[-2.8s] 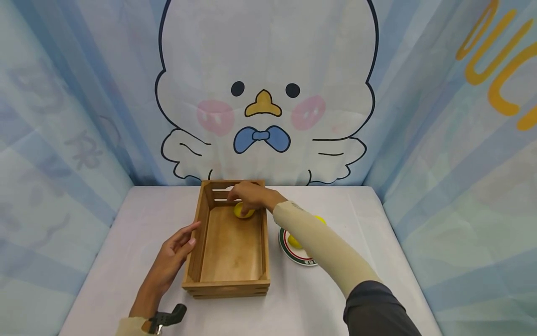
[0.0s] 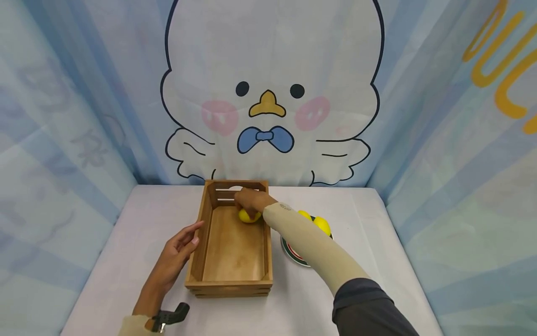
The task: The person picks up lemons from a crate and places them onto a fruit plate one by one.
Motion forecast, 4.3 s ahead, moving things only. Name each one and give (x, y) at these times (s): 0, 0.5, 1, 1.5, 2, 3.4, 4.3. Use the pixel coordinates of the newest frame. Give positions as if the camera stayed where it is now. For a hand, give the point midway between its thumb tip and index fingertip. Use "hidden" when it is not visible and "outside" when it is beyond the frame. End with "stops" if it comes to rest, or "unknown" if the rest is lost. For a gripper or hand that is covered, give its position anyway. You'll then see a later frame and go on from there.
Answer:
yellow lemon: (249, 215) (244, 219) (236, 219) (234, 219) (233, 218) (254, 199) (288, 200)
right hand: (248, 213) (242, 218) (235, 217) (233, 218) (235, 216) (257, 197) (291, 198)

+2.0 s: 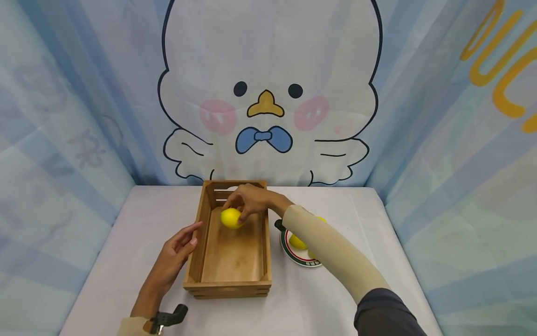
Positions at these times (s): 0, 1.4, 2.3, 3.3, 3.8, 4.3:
yellow lemon: (232, 218) (252, 199) (286, 201) (312, 222) stops
right hand: (233, 216) (256, 198) (289, 198) (312, 218) stops

